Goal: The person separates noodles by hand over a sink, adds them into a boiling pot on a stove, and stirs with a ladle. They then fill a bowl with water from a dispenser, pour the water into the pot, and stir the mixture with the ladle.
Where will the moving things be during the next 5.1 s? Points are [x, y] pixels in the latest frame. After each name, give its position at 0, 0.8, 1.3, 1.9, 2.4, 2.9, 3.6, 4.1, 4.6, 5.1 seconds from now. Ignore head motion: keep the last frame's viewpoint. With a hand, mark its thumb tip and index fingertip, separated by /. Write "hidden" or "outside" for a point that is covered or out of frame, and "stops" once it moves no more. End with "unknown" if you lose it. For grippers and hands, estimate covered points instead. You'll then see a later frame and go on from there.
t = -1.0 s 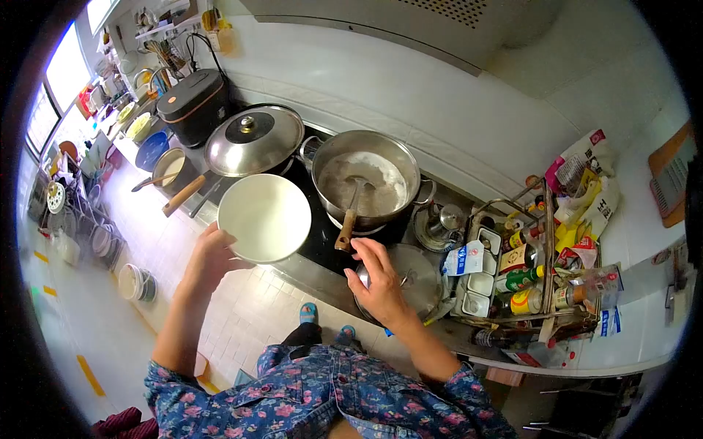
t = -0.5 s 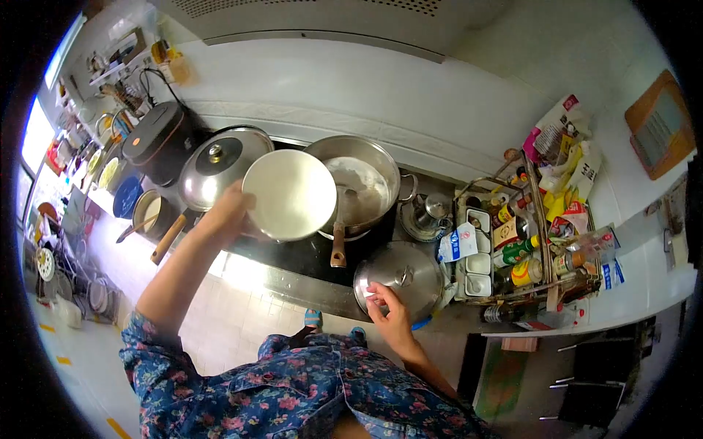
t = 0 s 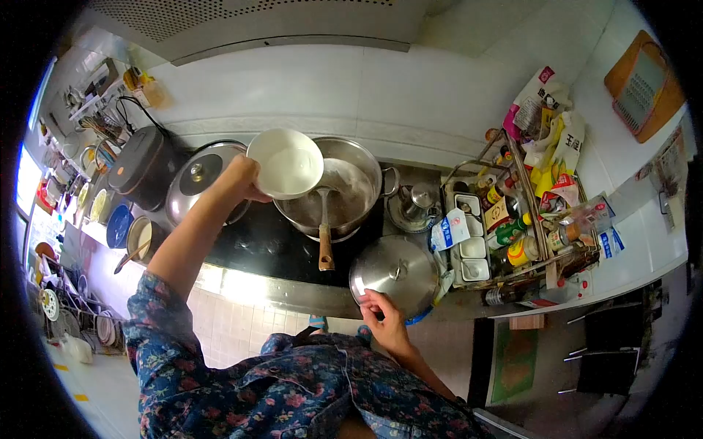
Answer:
white bowl: [285, 164] [275, 165] [275, 153] [244, 314] [177, 271] [178, 238] [172, 236] stops
metal ladle with wooden handle: [325, 225] [325, 225] [325, 225] [325, 225] [325, 225] [325, 223] [363, 196] [359, 216] [343, 215] [365, 194]
left hand: [259, 169]/[270, 165] [260, 154]/[247, 133] [254, 154]/[236, 128] [236, 328]/[240, 323] [181, 286]/[178, 286] [180, 255]/[177, 256] [232, 294]/[238, 294] stops
right hand: [364, 310]/[366, 291] [370, 313]/[370, 297] [376, 314]/[376, 296] [367, 292]/[361, 278] [270, 283]/[265, 268] [276, 265]/[276, 246] [349, 219]/[346, 204] [344, 225]/[353, 233] [331, 216]/[328, 221] [348, 215]/[353, 210]

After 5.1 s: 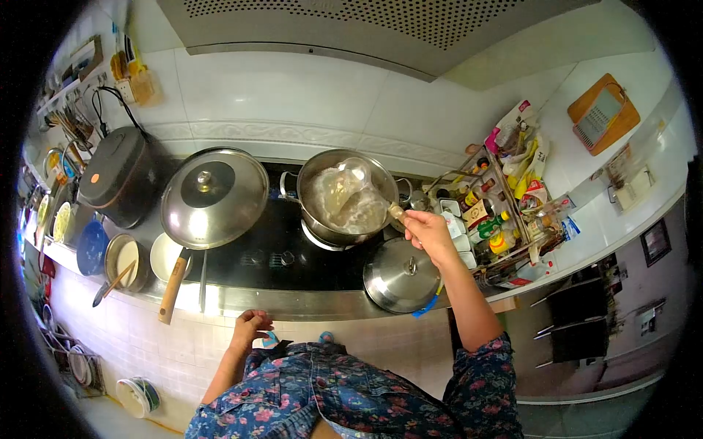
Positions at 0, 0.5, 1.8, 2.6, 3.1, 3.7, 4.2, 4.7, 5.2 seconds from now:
metal ladle with wooden handle: [383, 202] [381, 204] [392, 224] [369, 202] [381, 220] [366, 217] [383, 200] [361, 229] [349, 227]
left hand: [262, 316]/[265, 315] [261, 322]/[264, 320] [292, 311]/[294, 312] [283, 303]/[286, 303] [285, 301]/[288, 300] [286, 304]/[289, 304] [295, 307]/[298, 308] [305, 308]/[307, 308] [305, 311]/[306, 310]
right hand: [406, 219]/[402, 215] [389, 223]/[390, 214] [424, 246]/[417, 228] [386, 220]/[377, 203] [396, 226]/[396, 226] [399, 220]/[390, 222] [415, 235]/[414, 214] [387, 260]/[379, 236] [368, 271]/[370, 253]

